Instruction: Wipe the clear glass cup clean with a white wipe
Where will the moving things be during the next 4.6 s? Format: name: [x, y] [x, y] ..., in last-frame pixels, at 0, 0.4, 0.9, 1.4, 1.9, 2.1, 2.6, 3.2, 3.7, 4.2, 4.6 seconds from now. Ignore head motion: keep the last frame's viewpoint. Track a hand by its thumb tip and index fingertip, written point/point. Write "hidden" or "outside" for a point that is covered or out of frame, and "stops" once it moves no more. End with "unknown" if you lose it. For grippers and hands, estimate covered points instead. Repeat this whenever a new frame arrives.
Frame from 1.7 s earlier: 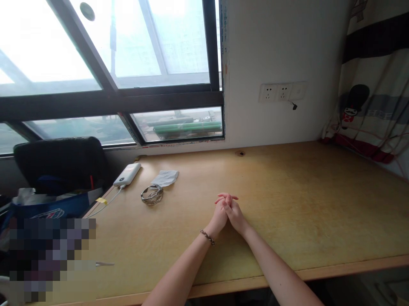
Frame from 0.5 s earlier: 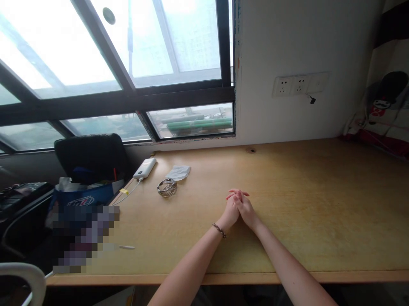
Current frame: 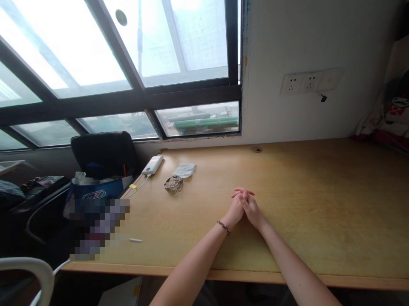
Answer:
clear glass cup: [174, 184] [174, 184] [174, 184] [174, 184] [174, 184] [174, 184] [174, 184] [174, 184] [174, 184] [173, 183] [215, 180]
left hand: [246, 191]/[254, 196] [247, 191]/[254, 196] [247, 191]/[254, 196] [246, 191]/[254, 195] [246, 191]/[254, 196] [246, 191]/[254, 196] [246, 190]/[256, 196] [239, 192]/[233, 175] [182, 186]/[177, 177] [180, 187]/[178, 184] [217, 191]/[220, 186]
right hand: [241, 196]/[235, 192] [241, 195]/[235, 192] [241, 196]/[235, 193] [241, 196]/[235, 192] [241, 195]/[235, 193] [241, 195]/[236, 191] [242, 195]/[237, 189] [243, 194]/[254, 180] [248, 191]/[254, 182] [248, 190]/[253, 183] [244, 192]/[244, 183]

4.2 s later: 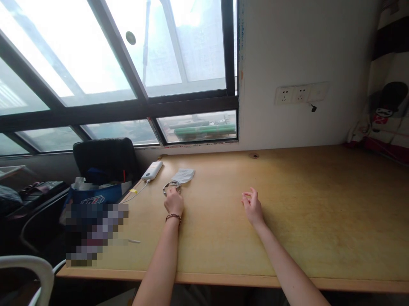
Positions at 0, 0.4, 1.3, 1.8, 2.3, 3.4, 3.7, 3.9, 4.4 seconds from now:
clear glass cup: [172, 188] [213, 185] [234, 194] [234, 195] [234, 196] [233, 194] [233, 194] [234, 195] [238, 193]
white wipe: [183, 175] [183, 175] [183, 175] [183, 175] [183, 175] [257, 191] [265, 181] [251, 189] [252, 194]
left hand: [179, 192]/[177, 189] [215, 195]/[217, 191] [232, 204]/[239, 201] [226, 200]/[230, 191] [191, 186]/[187, 186] [242, 230]/[254, 227] [226, 195]/[221, 187] [228, 189]/[230, 191] [235, 196]/[233, 186]
right hand: [245, 195]/[249, 188] [241, 196]/[241, 188] [238, 199]/[241, 189] [240, 197]/[243, 189] [242, 196]/[245, 188] [263, 191]/[263, 188] [271, 185]/[268, 183] [254, 189]/[250, 191] [258, 189]/[248, 188]

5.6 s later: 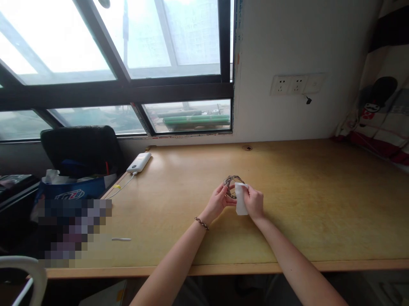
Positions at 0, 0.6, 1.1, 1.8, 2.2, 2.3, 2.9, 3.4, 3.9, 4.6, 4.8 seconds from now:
clear glass cup: [233, 187] [232, 190] [234, 190] [235, 189] [224, 187] [225, 188] [232, 191] stops
left hand: [228, 188]/[233, 182] [234, 192]/[235, 190] [237, 196]/[237, 185] [239, 198]/[236, 183] [216, 181]/[227, 180] [217, 181]/[227, 181] [234, 193]/[231, 179] [234, 193]/[236, 195] [230, 191]/[232, 186] [231, 188]/[236, 186] [231, 189]/[237, 197]

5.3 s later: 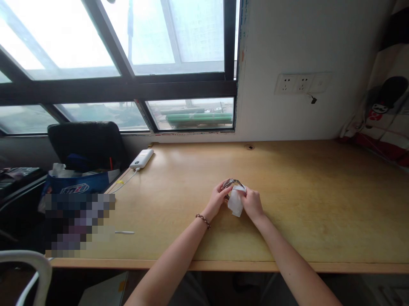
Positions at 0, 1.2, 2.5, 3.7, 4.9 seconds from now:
white wipe: [236, 201] [239, 198] [251, 180] [248, 193] [247, 193]
left hand: [232, 188]/[233, 180] [235, 190]/[237, 185] [236, 193]/[231, 177] [240, 202]/[236, 180] [244, 208]/[235, 179]
right hand: [240, 190]/[239, 193] [244, 191]/[243, 195] [255, 179]/[254, 171] [248, 180]/[239, 177] [247, 182]/[241, 179]

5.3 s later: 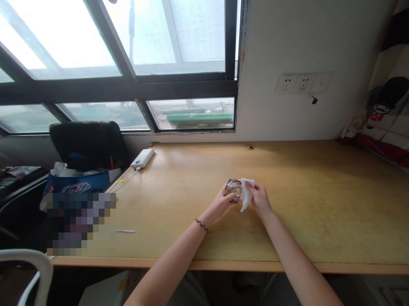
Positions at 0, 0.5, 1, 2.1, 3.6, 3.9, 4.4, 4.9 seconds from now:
clear glass cup: [234, 190] [232, 191] hidden [230, 187] [227, 186] [226, 184] [227, 185] [231, 190]
white wipe: [247, 193] [235, 196] [241, 193] [234, 195] [242, 197] [248, 191] [227, 195] [243, 189]
left hand: [238, 196]/[237, 182] [242, 205]/[234, 182] unknown
right hand: [247, 182]/[243, 180] [236, 192]/[230, 186] [243, 185]/[236, 178] [236, 195]/[233, 193] [242, 188]/[242, 184] [253, 181]/[249, 179] [237, 193]/[233, 182] [243, 186]/[237, 181]

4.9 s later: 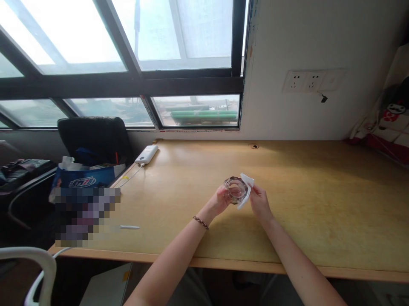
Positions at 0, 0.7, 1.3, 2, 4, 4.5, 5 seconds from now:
clear glass cup: [235, 190] [229, 186] [225, 185] [231, 190] [229, 187] [226, 185] [233, 185]
white wipe: [247, 189] [229, 199] [233, 197] [235, 198] [229, 200] [233, 199] [237, 197]
left hand: [227, 187]/[238, 183] [223, 180]/[234, 183] [217, 179]/[230, 179] [227, 183]/[237, 187] [224, 182]/[236, 184] [219, 180]/[234, 181] [240, 194]/[233, 176]
right hand: [247, 185]/[241, 180] [235, 197]/[228, 187] [238, 194]/[233, 183] [240, 191]/[234, 181] [237, 196]/[231, 185] [240, 193]/[235, 182] [244, 192]/[237, 182]

